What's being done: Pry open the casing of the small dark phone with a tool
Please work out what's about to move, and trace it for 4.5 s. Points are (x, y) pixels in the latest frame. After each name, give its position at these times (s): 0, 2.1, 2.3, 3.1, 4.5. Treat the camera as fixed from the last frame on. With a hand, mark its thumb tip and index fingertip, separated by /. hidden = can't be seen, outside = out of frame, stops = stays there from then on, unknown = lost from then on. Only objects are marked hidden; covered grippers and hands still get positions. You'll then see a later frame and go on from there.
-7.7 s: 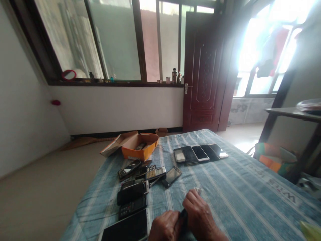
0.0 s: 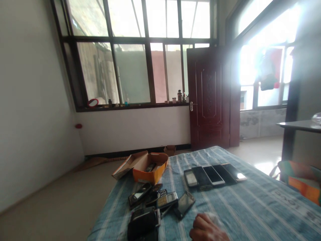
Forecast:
small white wipe: hidden (218, 213) hidden hidden outside

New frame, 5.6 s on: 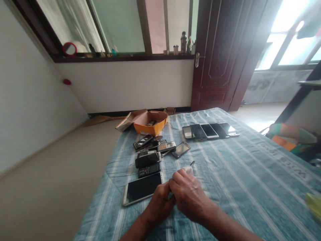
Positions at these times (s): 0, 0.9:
right hand: (174, 189)/(172, 192) (192, 168)/(187, 173)

